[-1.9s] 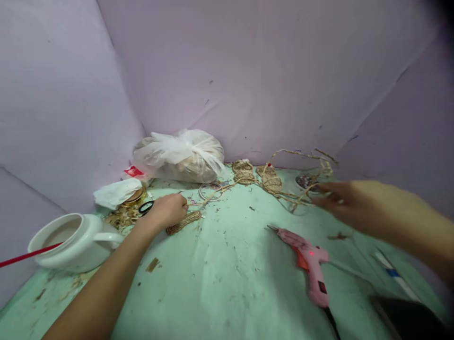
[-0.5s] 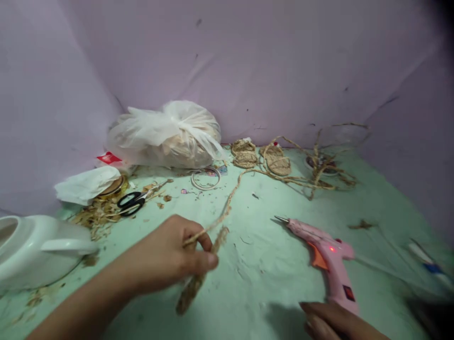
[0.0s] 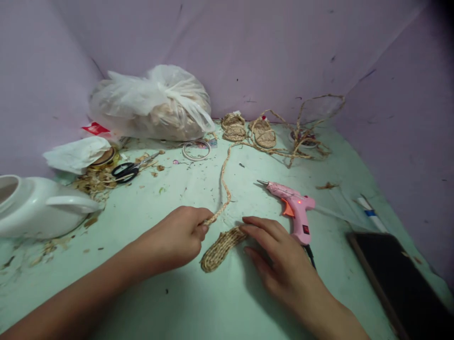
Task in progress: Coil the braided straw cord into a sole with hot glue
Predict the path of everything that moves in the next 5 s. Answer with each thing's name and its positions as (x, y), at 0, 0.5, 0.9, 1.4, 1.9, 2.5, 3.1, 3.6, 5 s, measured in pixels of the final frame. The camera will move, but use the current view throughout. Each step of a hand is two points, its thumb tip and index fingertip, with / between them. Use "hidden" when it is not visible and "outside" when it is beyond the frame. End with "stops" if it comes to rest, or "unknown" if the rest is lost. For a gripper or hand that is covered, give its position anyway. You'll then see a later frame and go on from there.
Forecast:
oval coiled straw sole: (222, 248) (211, 258) (214, 258) (214, 258) (221, 252) (225, 251) (219, 253) (220, 251) (217, 253)
long braided straw cord: (223, 176) (224, 179) (229, 179) (241, 180) (241, 179) (240, 180) (240, 180) (238, 181) (241, 185)
pink hot glue gun: (295, 203) (295, 203) (295, 203) (295, 203) (295, 203) (295, 203) (295, 203) (295, 203) (324, 202)
left hand: (207, 231)/(207, 239) (218, 237)/(227, 241) (222, 237)/(225, 200) (212, 246)/(213, 249) (219, 267)/(224, 240) (219, 263)/(224, 257) (210, 268)/(215, 261) (213, 265)/(217, 264) (207, 267)/(213, 260)
right hand: (254, 246)/(237, 230) (239, 255)/(227, 245) (236, 236)/(222, 237) (249, 234)/(238, 237) (259, 240)/(236, 239) (255, 242)/(233, 239) (235, 258)/(230, 252) (234, 256)/(227, 251) (309, 223)/(308, 223)

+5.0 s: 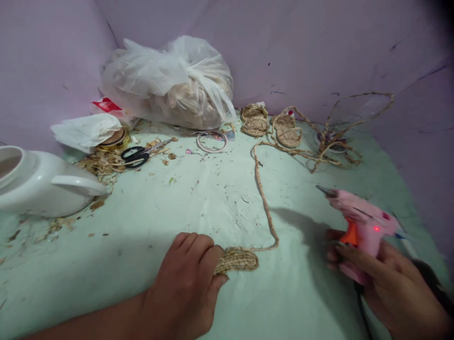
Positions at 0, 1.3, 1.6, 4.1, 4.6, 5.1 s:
oval coiled straw sole: (233, 260) (243, 274) (238, 274) (241, 275) stops
pink hot glue gun: (364, 220) (343, 303) (330, 308) hidden (342, 305) (335, 303)
left hand: (216, 269)/(224, 263) (224, 272)/(231, 280) (224, 273)/(233, 280) stops
right hand: (337, 239)/(334, 239) (337, 336)/(309, 308) outside/(303, 308) unknown

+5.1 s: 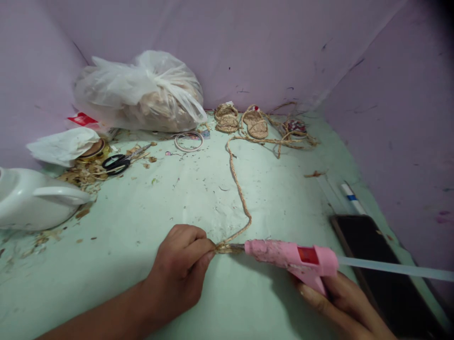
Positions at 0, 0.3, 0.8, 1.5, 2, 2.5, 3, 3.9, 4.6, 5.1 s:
pink hot glue gun: (298, 259) (296, 259) (300, 191) (272, 183) stops
left hand: (207, 251)/(215, 254) (206, 251)/(215, 255) (206, 251)/(216, 254) (205, 247)/(216, 246) (208, 252)/(211, 247) (210, 249)/(214, 242) (210, 252)/(221, 240) (210, 252)/(213, 249) stops

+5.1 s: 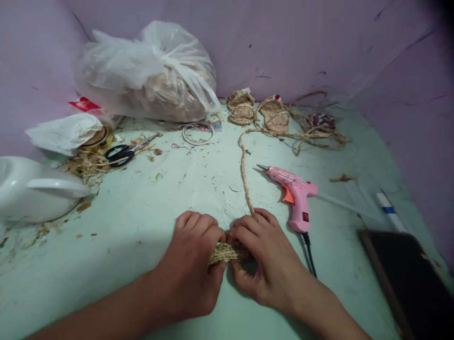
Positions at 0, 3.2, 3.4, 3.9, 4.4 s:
pink hot glue gun: (295, 189) (319, 270) (315, 268) (316, 269) (317, 271)
left hand: (218, 263)/(222, 255) (220, 247)/(230, 246) (221, 248)/(230, 247) (221, 251)/(228, 245) (222, 252)/(227, 243)
right hand: (237, 260)/(229, 249) (315, 300)/(306, 269) (317, 300)/(308, 269) (321, 296)/(311, 295) (324, 296)/(314, 301)

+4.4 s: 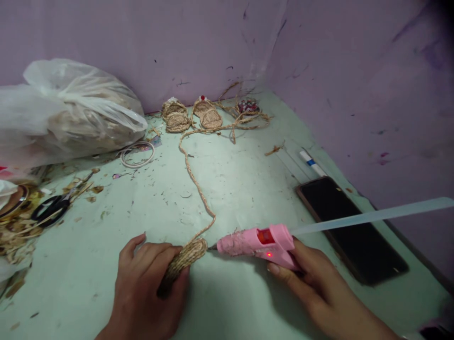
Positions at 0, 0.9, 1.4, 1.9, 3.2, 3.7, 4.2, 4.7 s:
oval coiled straw sole: (184, 260) (179, 261) (179, 262) (172, 264) (164, 257) (163, 255) (166, 255) (174, 263)
long braided straw cord: (191, 174) (191, 174) (191, 174) (191, 174) (188, 172) (186, 176) (185, 177) (181, 177)
pink hot glue gun: (260, 244) (258, 240) (263, 238) (242, 179) (240, 183) stops
left hand: (182, 265)/(184, 255) (182, 264)/(182, 254) (180, 264)/(181, 256) (167, 269)/(171, 264) (162, 267)/(164, 260) (161, 263)/(161, 260) (165, 265)/(164, 265) (160, 277)/(171, 275)
right hand: (272, 262)/(270, 269) (266, 259)/(264, 264) (271, 256)/(266, 259) (248, 202)/(248, 186) (202, 243)/(191, 247) (195, 255)/(185, 263) (198, 273)/(180, 272) (192, 266)/(173, 251)

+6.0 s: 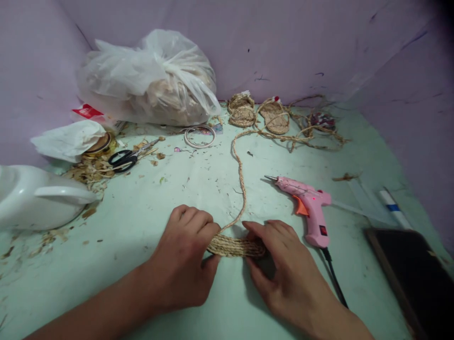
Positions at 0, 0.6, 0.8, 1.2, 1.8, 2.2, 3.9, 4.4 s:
oval coiled straw sole: (234, 246) (233, 245) (233, 246) (228, 244) (224, 244) (225, 244) (237, 249) (234, 250)
pink hot glue gun: (308, 197) (308, 197) (308, 197) (308, 197) (308, 197) (308, 197) hidden (300, 250)
left hand: (213, 253)/(220, 244) (217, 255)/(222, 243) (217, 254)/(221, 244) (203, 249)/(220, 225) (201, 244)/(209, 242) (210, 252)/(217, 242) (210, 246)/(220, 242) (210, 245)/(219, 242)
right hand: (255, 254)/(243, 228) (242, 262)/(236, 228) (239, 253)/(236, 223) (238, 250)/(234, 224) (236, 251)/(225, 241) (236, 252)/(228, 238) unknown

